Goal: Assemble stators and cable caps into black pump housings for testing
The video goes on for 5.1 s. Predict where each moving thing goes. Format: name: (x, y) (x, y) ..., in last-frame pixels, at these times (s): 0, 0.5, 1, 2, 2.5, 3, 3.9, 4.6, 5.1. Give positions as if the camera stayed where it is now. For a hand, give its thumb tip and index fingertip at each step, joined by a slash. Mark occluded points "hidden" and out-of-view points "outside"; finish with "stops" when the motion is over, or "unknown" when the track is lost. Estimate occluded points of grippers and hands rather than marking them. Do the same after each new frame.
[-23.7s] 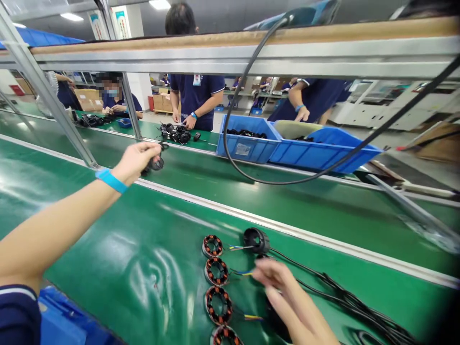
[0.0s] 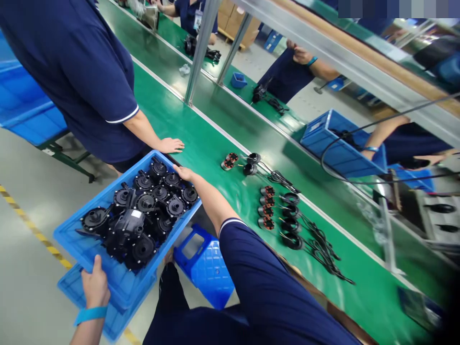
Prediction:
blue bin of pump housings: (129, 220) (303, 247) stops
black pump housing: (131, 223) (136, 225) (194, 230) (229, 187) hidden hidden (284, 240) (279, 236) (278, 233)
copper-wound stator ring: (266, 223) (266, 223) (266, 223) (266, 223) (266, 223) (276, 242) (302, 250) (290, 242) (292, 240)
black cap with power cable: (291, 241) (291, 241) (291, 241) (291, 241) (291, 241) (285, 269) (290, 269) (281, 266) (275, 261)
left hand: (99, 255)/(94, 257) (151, 233)/(123, 220) (218, 237)/(187, 230) (245, 185)/(236, 181) unknown
right hand: (172, 169)/(174, 168) (214, 234)/(211, 230) (279, 259)/(278, 249) (298, 265)/(308, 259) (304, 251)/(294, 247) (286, 254)/(287, 251) (309, 262)/(313, 247) (292, 258)/(303, 241) (302, 268)/(306, 249)

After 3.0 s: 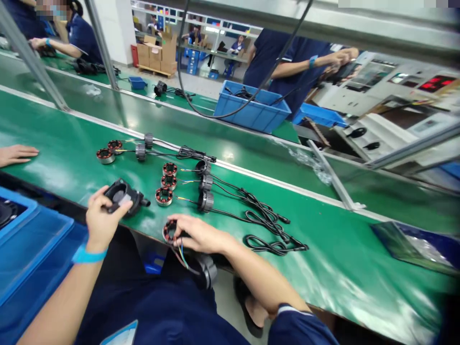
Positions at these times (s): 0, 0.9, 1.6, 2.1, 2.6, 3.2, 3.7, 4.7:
black pump housing: hidden (183, 224) (181, 221) (180, 218) (171, 207) (186, 229) (183, 235) (188, 234)
copper-wound stator ring: (172, 232) (190, 226) (184, 222) (182, 219) (173, 210) (187, 230) (183, 232) hidden
black cap with power cable: (206, 271) (194, 269) (190, 270) (177, 265) (197, 245) (215, 199) (191, 213) (185, 228)
right hand: (175, 245)/(176, 240) (185, 243)/(186, 214) (176, 248)/(187, 212) (178, 260)/(187, 222) (199, 307)/(196, 231) (202, 211)/(209, 181) (190, 228)/(182, 197) (196, 262)/(191, 193)

